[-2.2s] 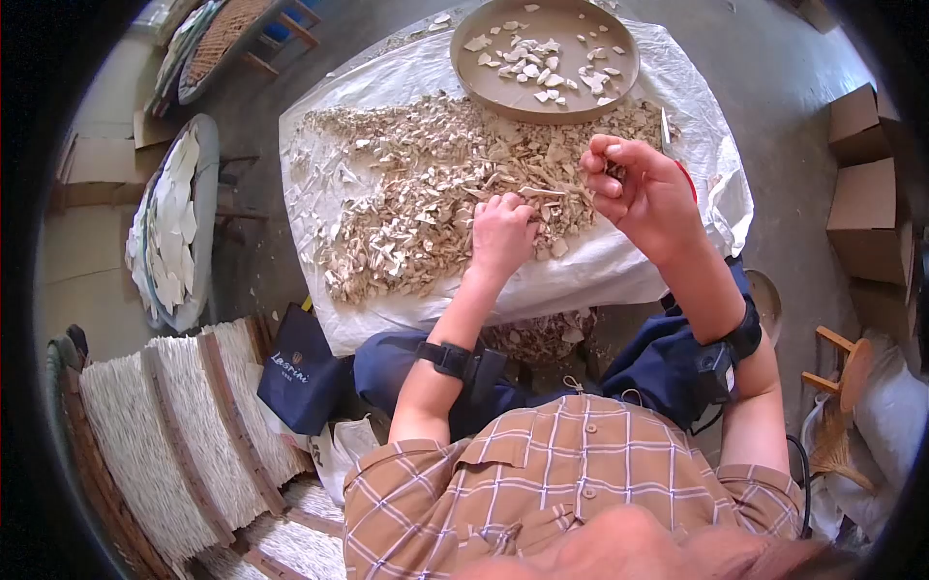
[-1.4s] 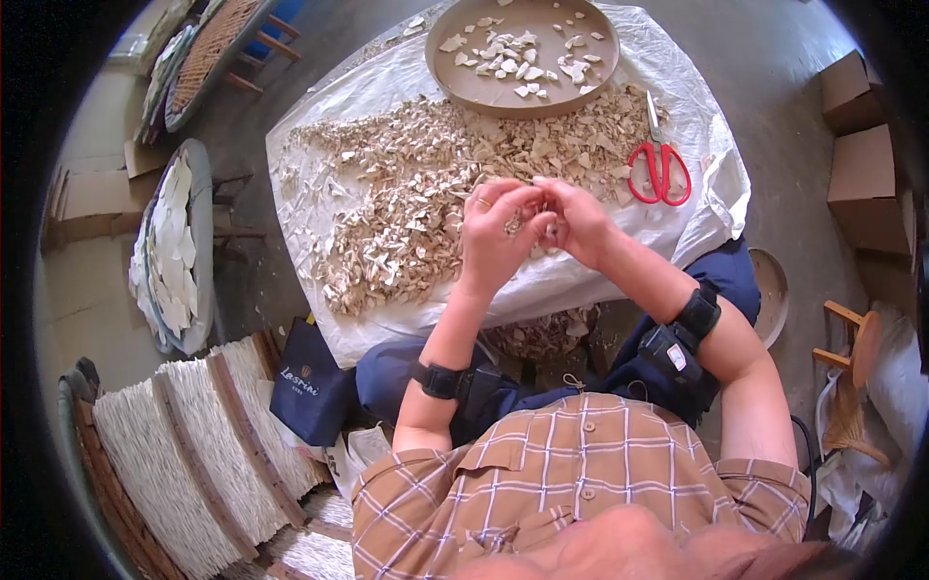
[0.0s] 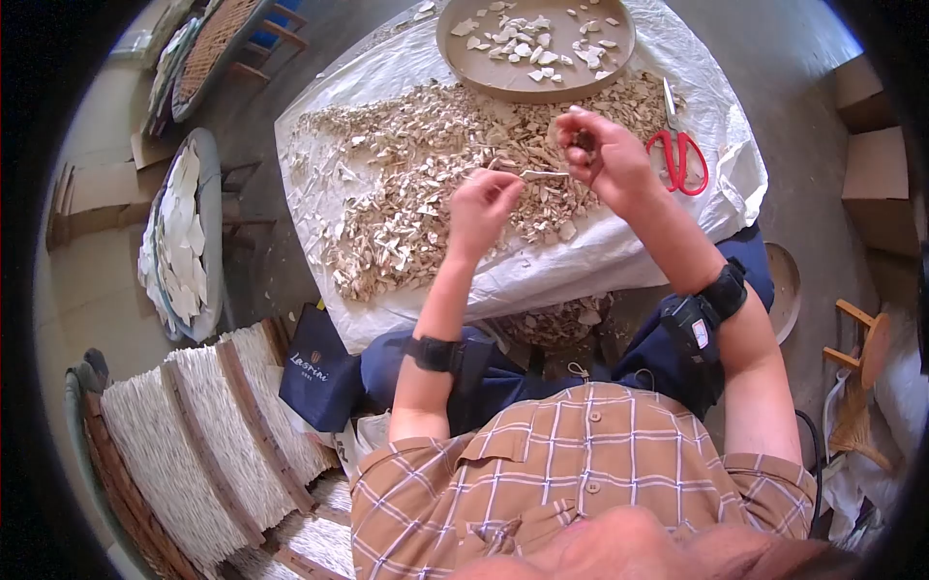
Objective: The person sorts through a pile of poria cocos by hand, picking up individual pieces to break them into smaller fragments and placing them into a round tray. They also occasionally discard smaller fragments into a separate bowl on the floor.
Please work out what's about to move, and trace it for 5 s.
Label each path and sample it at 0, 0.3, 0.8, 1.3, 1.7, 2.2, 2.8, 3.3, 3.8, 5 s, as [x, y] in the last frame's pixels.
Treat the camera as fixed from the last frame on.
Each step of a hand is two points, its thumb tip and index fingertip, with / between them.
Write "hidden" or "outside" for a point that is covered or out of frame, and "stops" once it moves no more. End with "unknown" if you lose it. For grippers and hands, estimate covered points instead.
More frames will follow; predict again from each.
handful of dark poria scraps: [584, 142] [582, 144] [594, 140] [596, 143] [574, 170] [607, 128] [602, 129] [579, 166] [624, 123] [627, 123]
left hand: [518, 185]/[515, 181] [533, 194]/[535, 183] [562, 194]/[556, 183] [551, 191]/[552, 183] [510, 167]/[514, 164] [540, 179]/[535, 172] [548, 174]/[546, 167] [555, 152]/[549, 143] [552, 194]/[548, 183] [517, 128]/[513, 123]
right hand: [578, 111]/[559, 122] [575, 116]/[558, 124] [589, 109]/[571, 117] [588, 111]/[572, 121] [562, 141]/[548, 150] [603, 98]/[584, 104] [597, 99]/[579, 105] [572, 133]/[557, 147] [619, 92]/[601, 97] [623, 92]/[604, 98]

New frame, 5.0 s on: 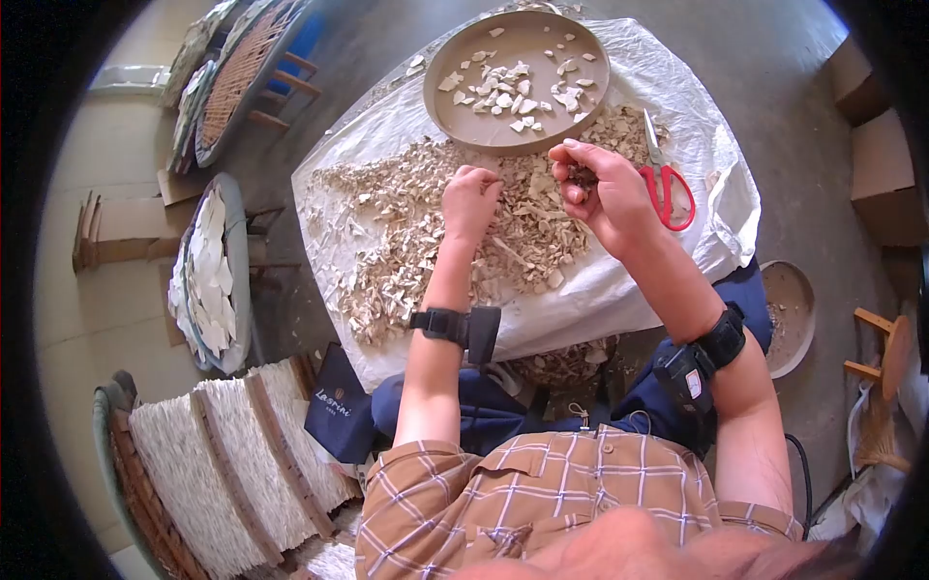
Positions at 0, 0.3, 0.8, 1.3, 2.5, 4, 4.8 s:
left hand: [499, 183]/[495, 179] [477, 199]/[476, 195] [518, 186]/[513, 182] [492, 193]/[488, 191] [498, 209]/[497, 202] [514, 177]/[512, 174] [506, 211]/[504, 185]

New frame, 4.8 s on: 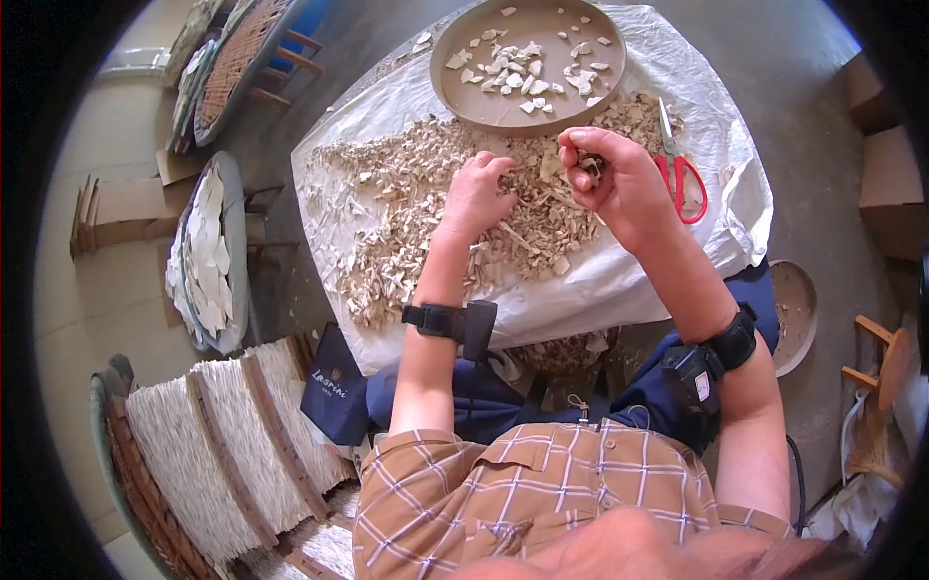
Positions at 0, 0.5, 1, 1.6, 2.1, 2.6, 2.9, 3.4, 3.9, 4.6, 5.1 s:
handful of dark poria scraps: [591, 165] [587, 170] [587, 172] [586, 173] [581, 181] [566, 195] [614, 159] [602, 171] [569, 205] [608, 170] [614, 167]
left hand: [513, 194]/[512, 167] [510, 187]/[503, 176] [467, 171]/[468, 166] [489, 180]/[490, 171] [492, 178]/[489, 169] [532, 187]/[533, 162] [516, 197]/[514, 187] [512, 192]/[507, 185] [540, 193]/[539, 184] [540, 207]/[534, 201] [528, 182]/[528, 173]
right hand: [582, 134]/[567, 140] [576, 140]/[564, 144] [576, 144]/[562, 150] [576, 143]/[562, 150] [570, 153]/[554, 159] [566, 156]/[546, 172] [614, 126]/[592, 132] [595, 140]/[577, 147] [568, 165]/[548, 187] [607, 137]/[587, 147] [611, 132]/[593, 142]

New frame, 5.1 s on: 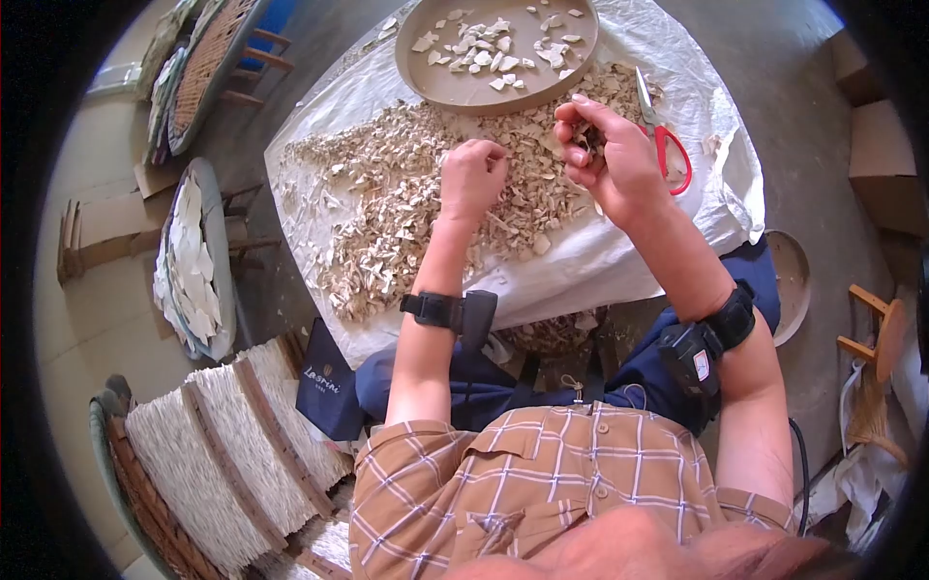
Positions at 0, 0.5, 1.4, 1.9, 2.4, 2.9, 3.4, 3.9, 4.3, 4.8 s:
handful of dark poria scraps: [588, 139] [571, 154] [572, 158] [574, 150] [573, 156] [567, 160] [582, 143] [574, 150] [574, 150] [536, 198]
left hand: [502, 160]/[501, 151] [505, 150]/[501, 141] [490, 153]/[487, 144] [491, 173]/[493, 168] [488, 165]/[488, 166] [522, 156]/[522, 148] [503, 178]/[498, 173] [522, 189]/[520, 181] [501, 179]/[501, 174] [496, 176]/[496, 166]
right hand: [583, 102]/[564, 114] [562, 121]/[541, 135] [570, 127]/[548, 135] [570, 113]/[549, 128] [568, 120]/[550, 132] [566, 124]/[547, 137] [578, 108]/[558, 119] [567, 115]/[549, 124] [566, 116]/[550, 128] [508, 162]/[508, 170]

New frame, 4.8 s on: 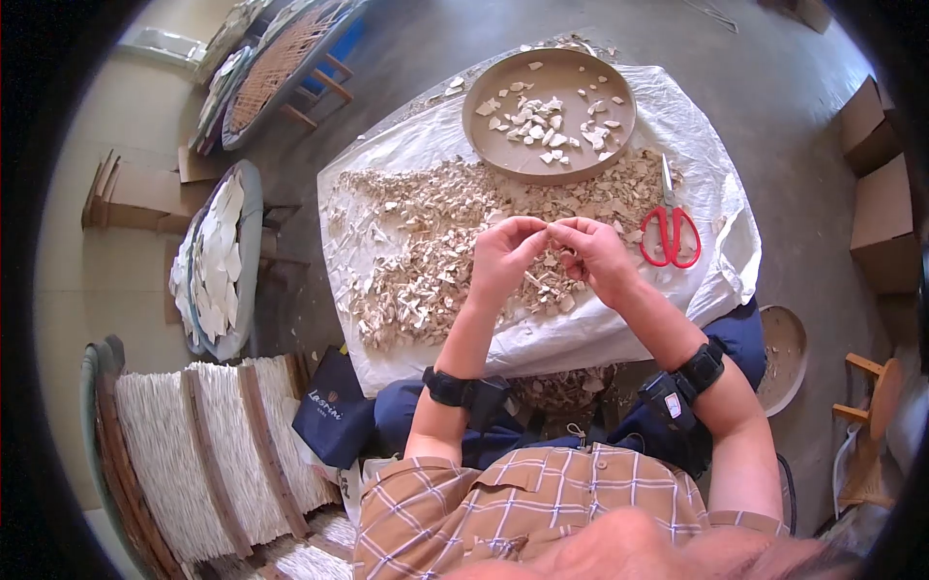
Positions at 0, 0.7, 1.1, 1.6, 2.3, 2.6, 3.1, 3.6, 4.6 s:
handful of dark poria scraps: [572, 258] [550, 278] [531, 287] [660, 220] [777, 407] [767, 373] [767, 373] [767, 373] hidden
small pale poria piece: [547, 226] [500, 262] [503, 262] [483, 259] [498, 269] [499, 270] [511, 271] stops
left hand: [545, 235]/[545, 227] [495, 270]/[491, 255] [501, 275]/[499, 256] [474, 264]/[480, 255] [493, 273]/[496, 265] [494, 274]/[496, 266] [506, 274]/[508, 267] stops
right hand: [556, 224]/[554, 231] [529, 255]/[522, 260] [512, 261]/[511, 266] [669, 195]/[649, 190] [790, 403]/[786, 393] [792, 410]/[786, 405] [835, 379]/[833, 369] [836, 376]/[837, 362] [719, 207]/[704, 182]

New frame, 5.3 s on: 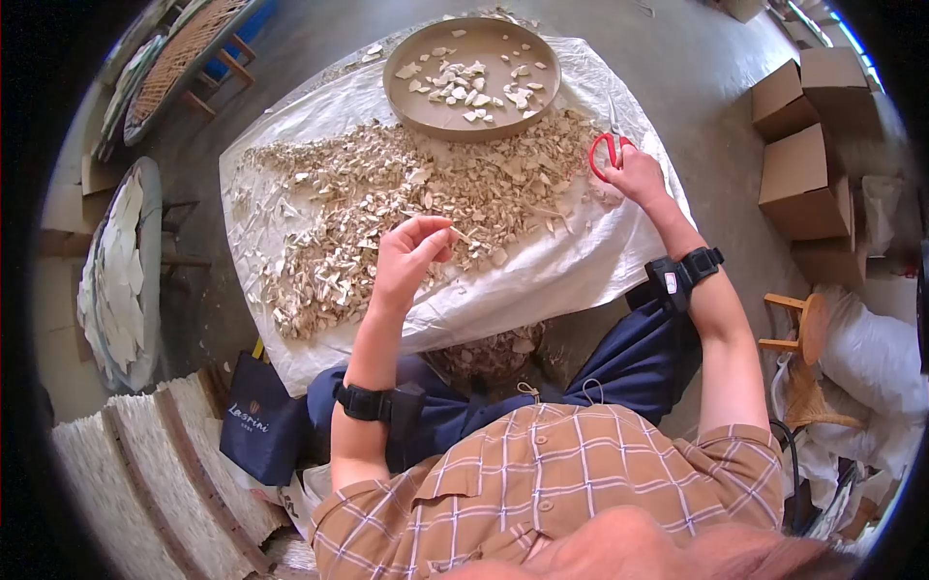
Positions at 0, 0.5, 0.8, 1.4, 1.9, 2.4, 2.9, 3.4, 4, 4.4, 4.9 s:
small pale poria piece: [450, 226] [441, 230] [433, 234] [428, 228] [428, 223] [439, 219] [441, 220] [440, 223] [441, 222] hidden hidden
left hand: [444, 231]/[449, 224] [434, 234]/[439, 227] [427, 241]/[433, 233] [421, 235]/[428, 227] [418, 229]/[425, 221] [430, 225]/[437, 216] [430, 226]/[439, 219] [431, 226]/[438, 219] [433, 226]/[440, 219] [443, 226]/[454, 221] [433, 226]/[452, 222]
right hand: [613, 168]/[622, 165] [594, 145]/[600, 142] [527, 144]/[520, 134] [527, 168]/[518, 157] [532, 201]/[532, 196] [530, 195]/[532, 191] [510, 201]/[507, 195] [531, 169]/[525, 166] [512, 184]/[511, 187] [511, 178]/[512, 177] [511, 185]/[508, 180]

